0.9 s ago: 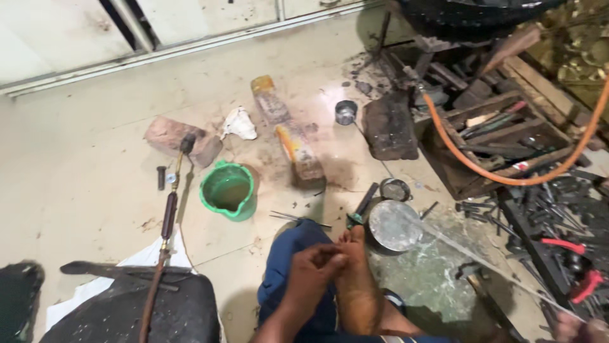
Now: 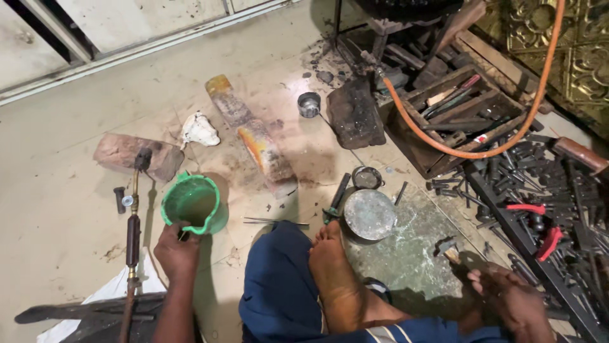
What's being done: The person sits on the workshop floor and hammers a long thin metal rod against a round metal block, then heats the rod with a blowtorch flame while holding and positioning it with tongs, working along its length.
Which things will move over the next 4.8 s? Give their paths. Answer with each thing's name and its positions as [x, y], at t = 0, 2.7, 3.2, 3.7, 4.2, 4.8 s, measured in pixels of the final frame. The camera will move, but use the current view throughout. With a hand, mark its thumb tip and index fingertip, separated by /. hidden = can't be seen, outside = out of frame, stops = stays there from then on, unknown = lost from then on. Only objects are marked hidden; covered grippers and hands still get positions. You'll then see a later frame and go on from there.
long thin metal rod: hidden [573, 252] [281, 152] [219, 105] [237, 110] [259, 117]
green plastic mug: [193, 204] [46, 235] stops
brass gas blowtorch: [133, 210] [133, 210] [133, 210] [133, 210] [143, 196] [147, 178]
right hand: [495, 270]/[485, 265] outside [316, 178]/[321, 172] [263, 143]/[267, 139] [278, 153]/[281, 142] [393, 234]/[394, 227]

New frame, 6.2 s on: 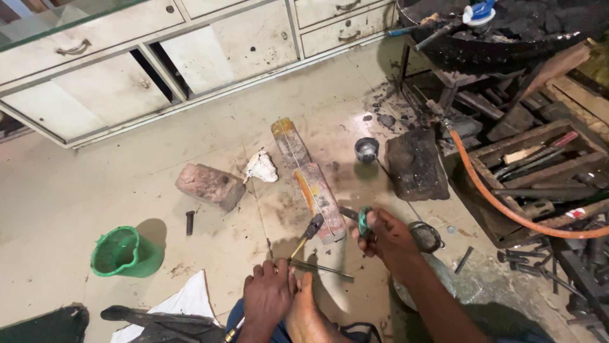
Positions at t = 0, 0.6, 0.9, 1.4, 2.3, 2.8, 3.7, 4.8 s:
brass gas blowtorch: [285, 267] [283, 262] [283, 263] [282, 264] [273, 281] [297, 291] [301, 296] [294, 310]
black and green gas lighter: [357, 218] [334, 208] [336, 205] [337, 205] [346, 305] stops
long metal tweezer tongs: [322, 269] [322, 269] [322, 269] [322, 269] [322, 269] [322, 269] [322, 269] [362, 279]
left hand: [292, 271]/[280, 268] [290, 258]/[274, 268] [287, 258]/[275, 268] [287, 259]/[276, 271] [247, 317]/[246, 297] [278, 336]/[278, 318] outside/[277, 316] outside/[268, 323]
right hand: [372, 214]/[359, 219] [344, 196]/[335, 204] [344, 190]/[336, 205] [345, 190]/[338, 203] [336, 326]/[340, 290] [281, 290]/[291, 288] [282, 302]/[284, 284] [361, 292]/[365, 283]

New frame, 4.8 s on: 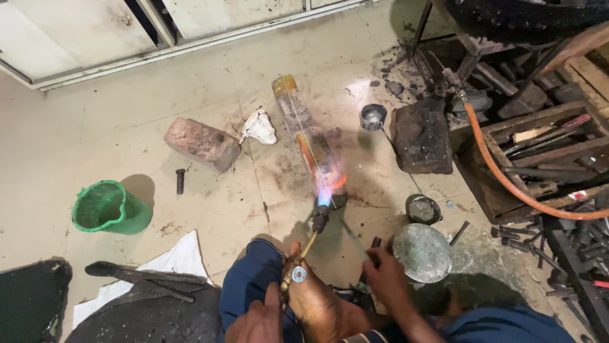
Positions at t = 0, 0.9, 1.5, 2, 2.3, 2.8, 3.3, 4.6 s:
long metal tweezer tongs: [359, 245] [345, 207] [372, 242] [369, 250] stops
left hand: [274, 313]/[269, 283] [274, 302]/[268, 273] [278, 296]/[274, 275] [277, 297]/[272, 273] [279, 298]/[273, 275] [278, 297]/[273, 277] [279, 294]/[273, 275] [280, 300]/[275, 272]
right hand: [362, 257]/[365, 249] [354, 221]/[354, 219] [382, 261]/[383, 254] [379, 269]/[382, 262] stops

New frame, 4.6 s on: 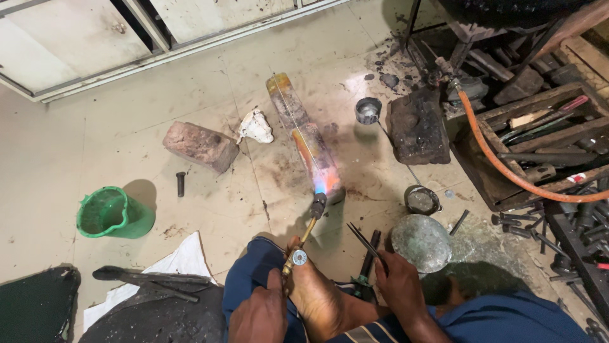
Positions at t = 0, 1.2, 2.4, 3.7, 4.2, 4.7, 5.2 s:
brass gas blowtorch: [297, 257] [298, 258] [290, 247] [296, 257] [293, 253] [288, 239] [287, 234]
long metal tweezer tongs: [366, 244] [366, 243] [365, 243] [365, 243] [365, 244] [359, 228] [339, 197]
left hand: [280, 294]/[275, 268] [281, 295]/[276, 269] [277, 280]/[271, 272] [279, 294]/[274, 268] [276, 288]/[270, 266] [274, 274]/[270, 268] [274, 269]/[268, 264]
right hand: [377, 261]/[380, 253] [377, 260]/[379, 253] [376, 260]/[379, 253] [376, 260]/[379, 254] [376, 260]/[379, 253] [370, 246]/[372, 239] [350, 214]/[352, 209]

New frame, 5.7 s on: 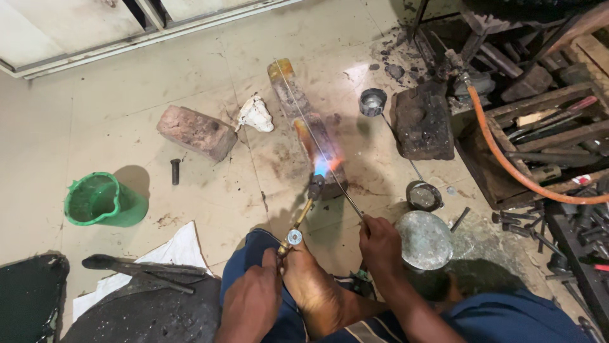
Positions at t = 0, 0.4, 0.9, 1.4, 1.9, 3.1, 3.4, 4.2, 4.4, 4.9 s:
long thin metal rod: [304, 120] [310, 131] stops
brass gas blowtorch: [293, 237] [294, 241] [292, 236] [296, 242] [298, 261] [304, 272] [305, 273] [299, 266] [294, 258] [288, 240]
long metal tweezer tongs: [349, 199] [356, 213] [364, 234] stops
left hand: [276, 273]/[271, 262] [275, 278]/[271, 259] [276, 272]/[270, 260] [278, 278]/[273, 267] [275, 297]/[271, 278] [280, 314]/[278, 280] [281, 312]/[278, 281] [278, 302]/[274, 277] [274, 296]/[269, 270] [271, 274]/[266, 259]
right hand: [363, 224]/[363, 217] [368, 236]/[371, 229] [373, 252]/[375, 245] stops

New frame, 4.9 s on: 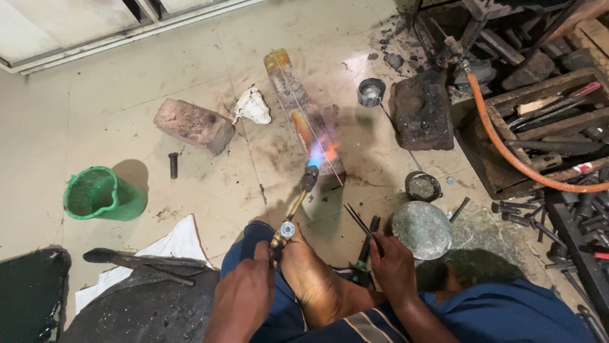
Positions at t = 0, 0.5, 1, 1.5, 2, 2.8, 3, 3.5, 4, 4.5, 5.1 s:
brass gas blowtorch: [285, 230] [291, 236] [288, 227] [283, 202] [283, 197] [285, 200] [288, 204] [287, 209] [287, 207] [291, 214] [285, 211]
long metal tweezer tongs: [362, 224] [361, 223] [361, 224] [362, 221] [364, 222] [364, 222] [364, 223] [364, 222] [364, 222] [356, 193] [352, 195]
left hand: [269, 263]/[264, 249] [272, 273]/[266, 247] [270, 259]/[266, 250] [272, 238]/[263, 233] [273, 232]/[264, 224] [273, 236]/[264, 229] [276, 238]/[269, 233] [275, 244]/[267, 237] [272, 242]/[266, 237] [273, 248]/[269, 243] [272, 245]/[264, 240]
right hand: [372, 242]/[375, 234] [371, 242]/[375, 234] [371, 242]/[374, 235] [372, 240]/[375, 233] [373, 239]/[376, 232] [373, 239]/[376, 232] [372, 240]/[376, 232] [373, 241]/[376, 233] [373, 238]/[376, 231] [365, 205]/[368, 201] [365, 214]/[366, 211]

